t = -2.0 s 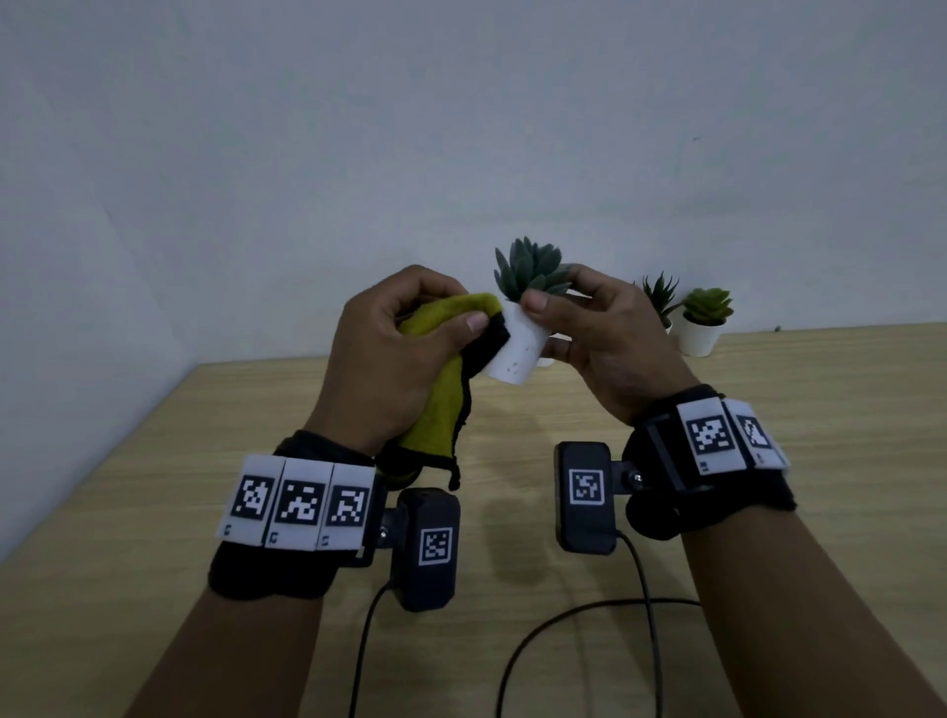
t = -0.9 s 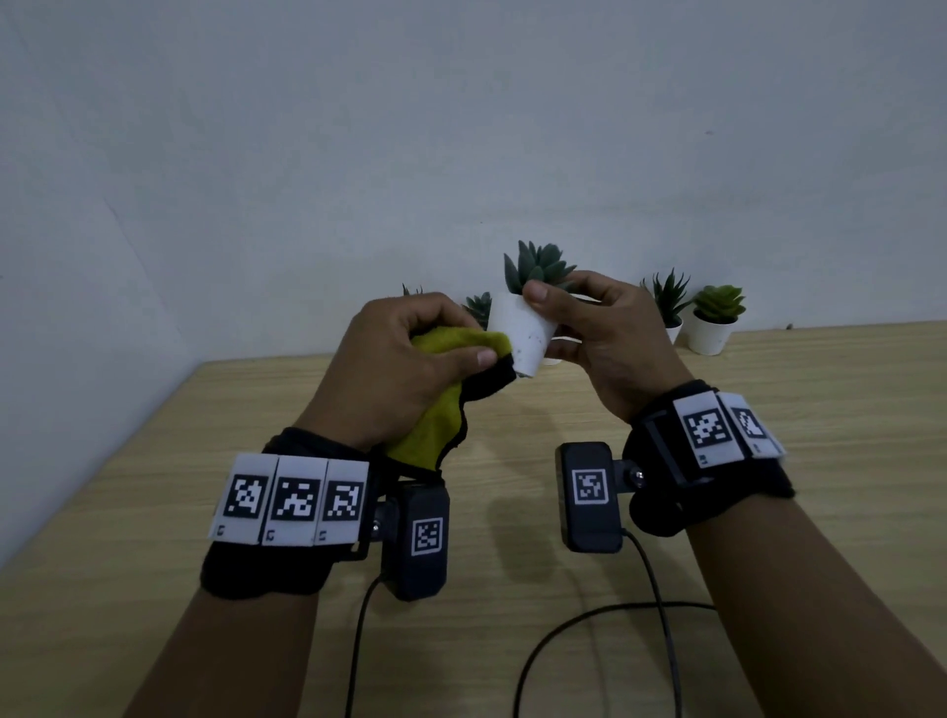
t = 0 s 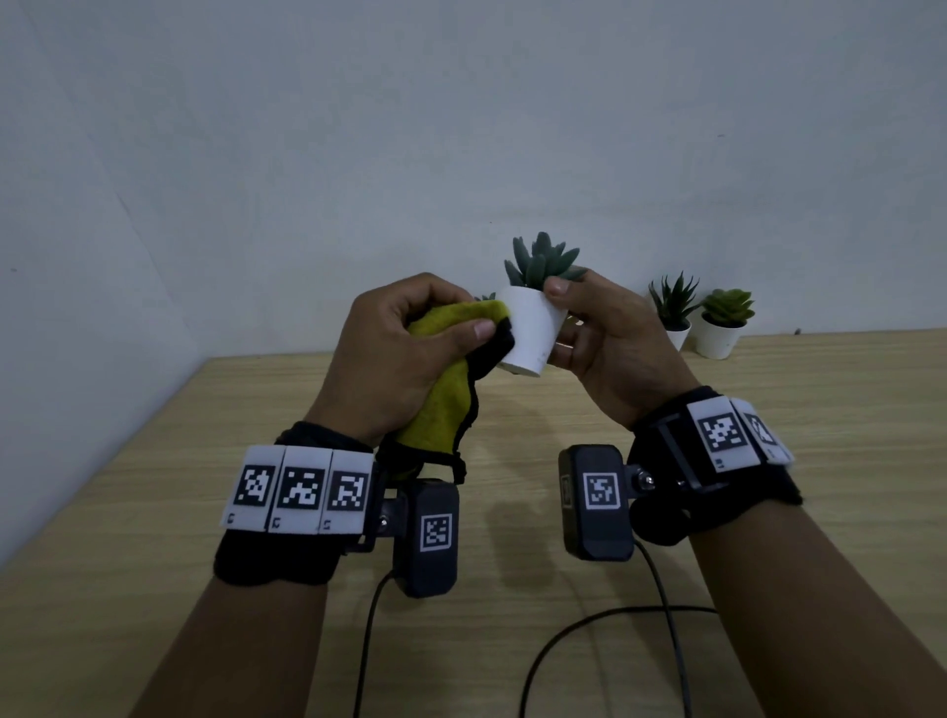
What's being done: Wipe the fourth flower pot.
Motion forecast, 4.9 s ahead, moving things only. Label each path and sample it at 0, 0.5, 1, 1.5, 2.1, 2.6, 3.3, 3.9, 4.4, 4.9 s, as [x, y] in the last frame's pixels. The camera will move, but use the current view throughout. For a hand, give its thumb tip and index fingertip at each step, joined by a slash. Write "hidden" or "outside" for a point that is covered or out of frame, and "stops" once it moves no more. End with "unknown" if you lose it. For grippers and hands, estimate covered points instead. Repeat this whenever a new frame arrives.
blue-green succulent in white pot: [533, 306] [530, 310] [529, 310] [511, 311] [510, 319] [518, 316] [523, 314] [514, 317] [553, 278] [557, 276]
yellow cloth with black trim: [445, 388] [447, 385] [444, 382] [437, 374] [434, 379] [436, 397] [433, 391] [426, 383] [446, 379] [475, 383]
left hand: [486, 327]/[476, 312] [486, 323]/[474, 311] [482, 319]/[471, 309] [470, 303]/[457, 297] [471, 309]/[458, 304] [485, 343]/[473, 330] [477, 328]/[467, 322] [462, 313]/[455, 312] [468, 307]/[464, 306] [504, 314]/[484, 303]
right hand: [543, 292]/[524, 278] [545, 289]/[528, 290] [551, 287]/[524, 288] [528, 298]/[515, 298] [526, 310]/[511, 310] [539, 313]/[521, 277] [533, 310]/[528, 279] [530, 312]/[520, 284] [581, 274]/[552, 258] [576, 281]/[556, 260]

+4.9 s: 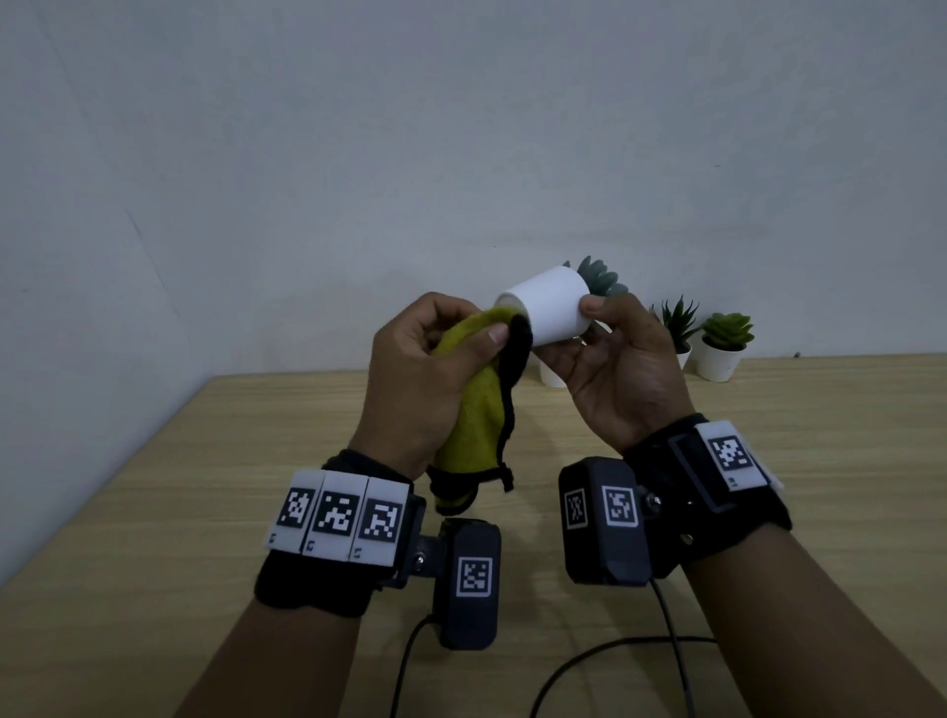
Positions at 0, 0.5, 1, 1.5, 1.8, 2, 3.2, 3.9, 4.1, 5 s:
blue-green succulent in white pot: [559, 299] [558, 300] [554, 300] [550, 302] [547, 304] [546, 304] [549, 302] [505, 325] [488, 323] [422, 281]
yellow cloth with black trim: [478, 406] [473, 408] [460, 405] [468, 405] [465, 410] [452, 401] [468, 415] [462, 439] [455, 434] [546, 377]
left hand: [507, 337]/[488, 326] [506, 341]/[491, 330] [488, 333]/[475, 324] [495, 335]/[483, 327] [499, 342]/[487, 334] [480, 333]/[469, 325] [503, 351]/[491, 339] [511, 363]/[498, 341] [493, 353]/[492, 331] [440, 301]/[423, 292]
right hand: [578, 304]/[559, 284] [575, 305]/[556, 283] [578, 299]/[552, 283] [566, 305]/[554, 290] [566, 305]/[554, 289] [567, 305]/[555, 288] [568, 308]/[559, 284] [502, 338]/[539, 278] [500, 327]/[525, 278] [532, 309]/[532, 291]

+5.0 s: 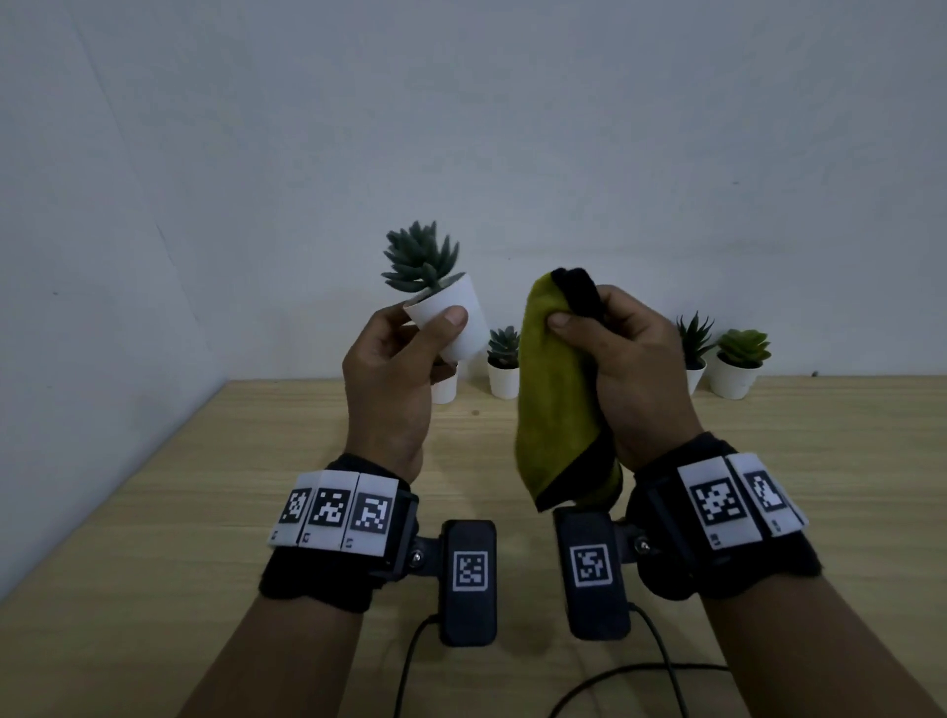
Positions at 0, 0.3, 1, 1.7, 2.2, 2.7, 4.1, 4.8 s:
blue-green succulent in white pot: [440, 293] [479, 301] [485, 303] [485, 300] [490, 312] [487, 308] [490, 303] [507, 297]
yellow cloth with black trim: [561, 392] [537, 400] [545, 414] [559, 428] [554, 416] [569, 434] [556, 415] [563, 412]
left hand: [457, 313]/[439, 304] [487, 327]/[485, 313] [476, 322]/[489, 318] [476, 318]/[489, 304] [494, 331]/[488, 316] [478, 323]/[490, 315] [469, 314]/[485, 311] [468, 308]/[480, 297]
right hand: [548, 323]/[549, 305] [531, 319]/[538, 297] [526, 324]/[535, 297] [521, 347]/[528, 323] [535, 331]/[545, 317] [524, 359]/[531, 342] [535, 336]/[544, 320] [548, 330]/[570, 299]

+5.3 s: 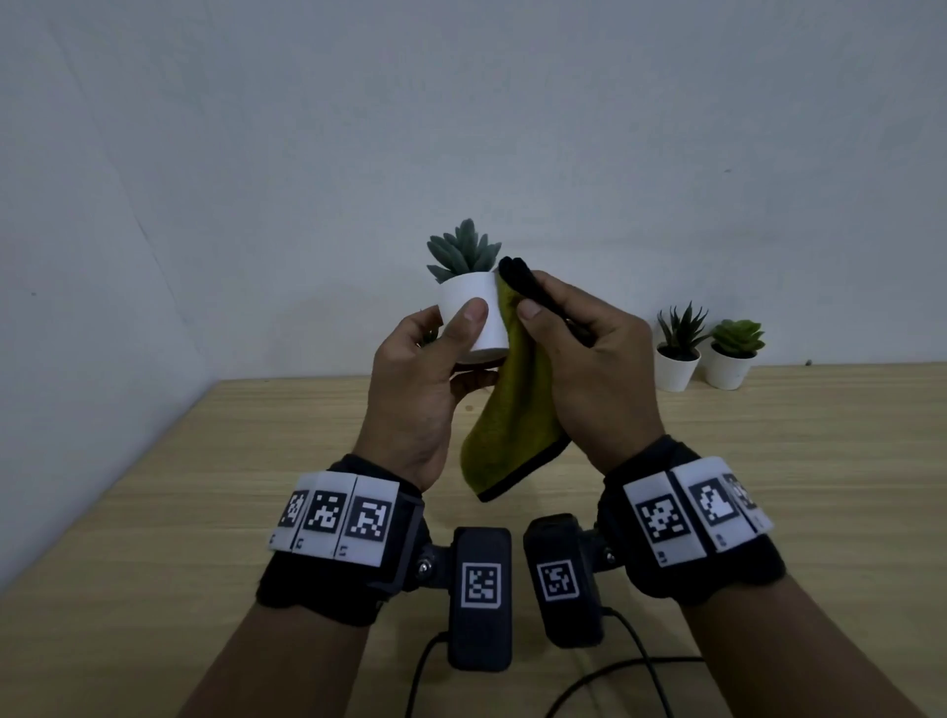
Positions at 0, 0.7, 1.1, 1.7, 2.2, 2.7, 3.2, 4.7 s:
blue-green succulent in white pot: [471, 293] [478, 291] [488, 291] [484, 280] [477, 298] [458, 293] [469, 288] [485, 289]
yellow cloth with black trim: [519, 386] [536, 414] [560, 402] [556, 396] [540, 408] [535, 411] [549, 408] [554, 413]
left hand: [477, 303]/[474, 307] [460, 312]/[467, 299] [472, 303]/[499, 306] [449, 298]/[489, 294] [471, 317]/[482, 306] [459, 320]/[473, 308] [448, 313]/[469, 302] [460, 300]/[482, 300]
right hand: [529, 301]/[529, 261] [506, 320]/[512, 291] [532, 306]/[540, 275] [537, 306]/[538, 275] [516, 310]/[518, 284] [504, 314]/[509, 290] [527, 310]/[529, 287] [533, 314]/[533, 300]

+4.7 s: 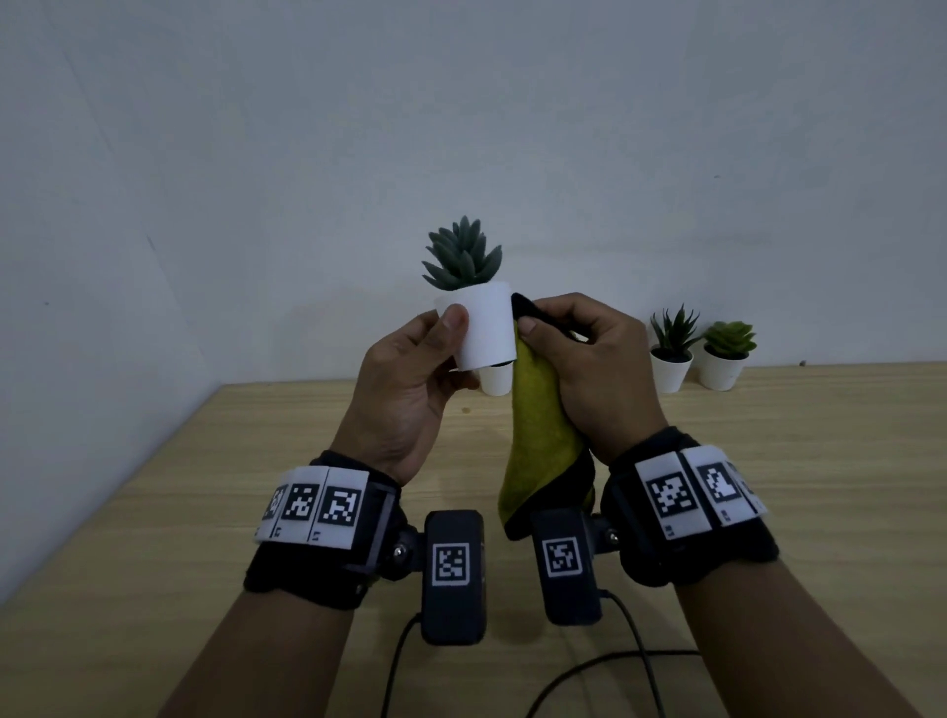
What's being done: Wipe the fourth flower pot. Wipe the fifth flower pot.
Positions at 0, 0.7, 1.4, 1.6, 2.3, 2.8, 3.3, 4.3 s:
blue-green succulent in white pot: [473, 298] [661, 336] [639, 351] [636, 355] [639, 359] hidden hidden hidden
spiky dark green plant in white pot: [670, 352] [670, 352] [670, 352] [670, 352] [670, 352] [670, 352] [677, 356] [578, 353]
yellow cloth with black trim: [542, 416] [780, 460] [788, 468] [789, 470] [794, 468] [800, 463] [796, 461] [714, 467]
left hand: [450, 308]/[473, 308] [672, 357]/[633, 329] [648, 366]/[623, 346] [647, 369]/[617, 352] [663, 347]/[602, 306] [727, 344]/[694, 282] [687, 336]/[680, 322] [577, 333]/[562, 292]
right hand: [521, 321]/[520, 308] [779, 379]/[770, 372] [798, 400]/[779, 400] [788, 403]/[787, 406] [791, 405]/[795, 405] [804, 402]/[806, 403] [799, 399]/[804, 402] [672, 375]/[689, 360]

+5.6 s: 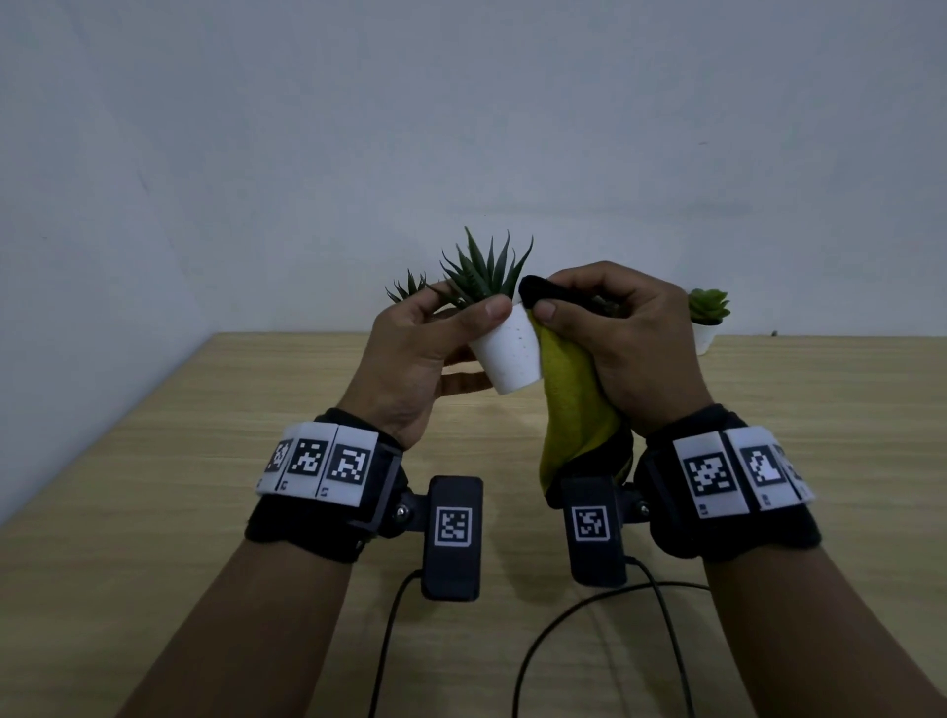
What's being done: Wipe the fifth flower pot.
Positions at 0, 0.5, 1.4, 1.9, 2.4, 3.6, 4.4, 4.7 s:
spiky dark green plant in white pot: [497, 318] [501, 310] [483, 305] [472, 292] [481, 285] [481, 284] [493, 290] [504, 286]
left hand: [502, 309]/[496, 289] [499, 323]/[473, 283] [485, 321]/[486, 300] [486, 304]/[479, 297] [482, 309]/[484, 295] [494, 311]/[476, 300] [496, 303]/[496, 295] [501, 321]/[493, 296]
right hand: [538, 307]/[549, 287] [544, 310]/[552, 288] [528, 323]/[532, 300] [527, 335]/[532, 311] [532, 328]/[538, 305] [529, 323]/[537, 301] [541, 307]/[551, 291] [549, 300]/[560, 284]

